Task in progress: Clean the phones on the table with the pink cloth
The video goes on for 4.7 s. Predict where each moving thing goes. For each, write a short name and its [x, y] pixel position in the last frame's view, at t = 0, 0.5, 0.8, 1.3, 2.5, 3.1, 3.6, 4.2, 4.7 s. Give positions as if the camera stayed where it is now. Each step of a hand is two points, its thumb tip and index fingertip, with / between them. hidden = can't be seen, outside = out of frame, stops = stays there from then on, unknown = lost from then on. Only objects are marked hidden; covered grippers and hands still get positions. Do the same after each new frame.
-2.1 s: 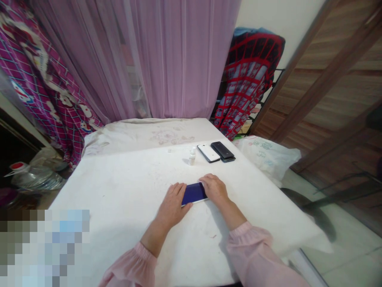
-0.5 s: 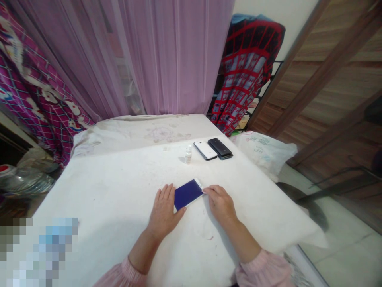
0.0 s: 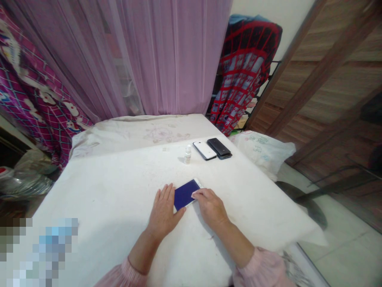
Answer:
small pink cloth: [194, 195] [192, 193] [200, 183] [199, 184] [196, 180] [196, 180] [186, 183] [184, 184] [188, 190]
right hand: [199, 198]/[191, 196] [198, 195]/[190, 194] [203, 185]/[197, 185] [204, 186]/[197, 186] [200, 181]/[194, 182] [200, 182]/[194, 182] [189, 183]/[185, 185] [188, 185]/[183, 186] [191, 194]/[185, 192]

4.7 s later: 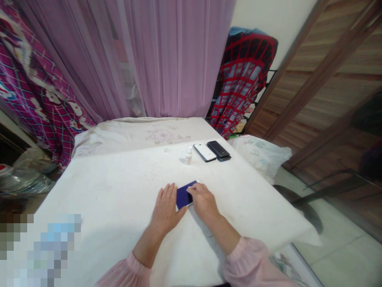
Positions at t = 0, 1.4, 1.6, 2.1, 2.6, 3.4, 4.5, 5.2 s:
small pink cloth: [189, 190] [197, 183] [198, 185] [196, 180] [199, 184] [188, 197] [197, 184] [194, 183]
right hand: [192, 193]/[186, 191] [198, 182]/[196, 184] [200, 185]/[197, 186] [197, 179]/[194, 181] [200, 184]/[198, 186] [190, 198]/[186, 199] [198, 184]/[194, 186] [195, 183]/[192, 186]

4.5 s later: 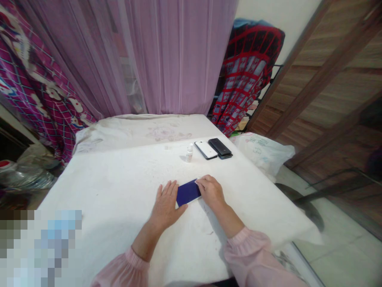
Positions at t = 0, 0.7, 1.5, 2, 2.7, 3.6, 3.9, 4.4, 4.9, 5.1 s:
white phone with dark blue screen: [188, 193] [188, 193] [191, 197] [189, 197] [185, 197] [179, 184] [178, 177] stops
small pink cloth: [197, 181] [194, 181] [202, 184] [196, 184] [195, 189] [187, 177] [185, 170] [188, 172] [186, 181] [187, 172]
left hand: [184, 203]/[180, 185] [184, 204]/[180, 186] [182, 208]/[179, 184] [182, 217]/[186, 204] [178, 208]/[180, 197] [172, 192]/[173, 180] [171, 184]/[172, 172] [176, 184]/[172, 170] [175, 185]/[173, 172] [174, 187]/[171, 172]
right hand: [198, 182]/[195, 184] [196, 181]/[193, 183] [205, 186]/[200, 185] [198, 185]/[194, 186] [198, 189]/[193, 189] [189, 176]/[184, 178] [188, 170]/[183, 170] [191, 171]/[186, 173] [188, 178]/[184, 182] [190, 172]/[185, 174]

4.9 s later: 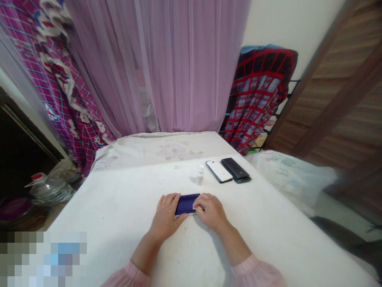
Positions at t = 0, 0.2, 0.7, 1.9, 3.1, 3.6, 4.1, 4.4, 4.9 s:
small pink cloth: [196, 208] [198, 197] [198, 200] [197, 197] [195, 200] [196, 199] [199, 207] [196, 198] [198, 202]
right hand: [199, 205]/[194, 209] [202, 197]/[196, 198] [202, 201]/[196, 203] [199, 197]/[195, 198] [200, 201]/[194, 202] [202, 200]/[195, 201] [204, 209]/[198, 208] [200, 198]/[194, 198] [203, 204]/[197, 204]

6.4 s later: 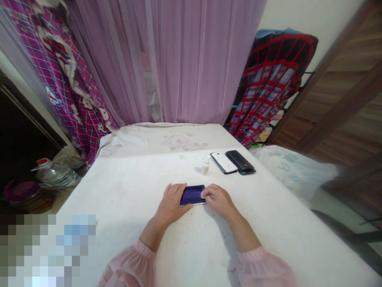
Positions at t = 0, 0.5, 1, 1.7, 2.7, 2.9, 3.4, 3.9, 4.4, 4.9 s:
small pink cloth: [203, 195] [203, 196] [211, 192] [202, 188] [199, 188] [195, 189] [193, 190] [201, 187] [206, 187] [198, 188]
left hand: [190, 204]/[188, 185] [191, 205]/[187, 183] [190, 207]/[183, 183] [183, 211]/[180, 190] stops
right hand: [208, 196]/[202, 198] [208, 198]/[202, 199] [213, 192]/[211, 193] [207, 187]/[201, 188] [203, 189]/[197, 190] [199, 189]/[193, 191] [197, 190]/[192, 191] [205, 188]/[200, 189] [210, 187]/[204, 189] [203, 189]/[195, 191]

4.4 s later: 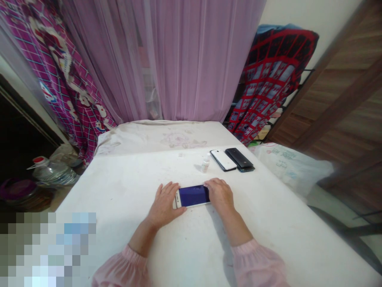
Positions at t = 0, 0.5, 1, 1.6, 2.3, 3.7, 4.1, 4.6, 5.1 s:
small pink cloth: [205, 184] [197, 185] [192, 187] [201, 195] [196, 207] [191, 208] [217, 195] [201, 189] [181, 194]
right hand: [209, 185]/[203, 186] [202, 186]/[195, 188] [196, 188]/[190, 189] [205, 196]/[196, 197] [201, 205]/[195, 210] [197, 207]/[189, 211] [221, 194]/[215, 195] [204, 189]/[199, 190] [186, 194]/[178, 196]

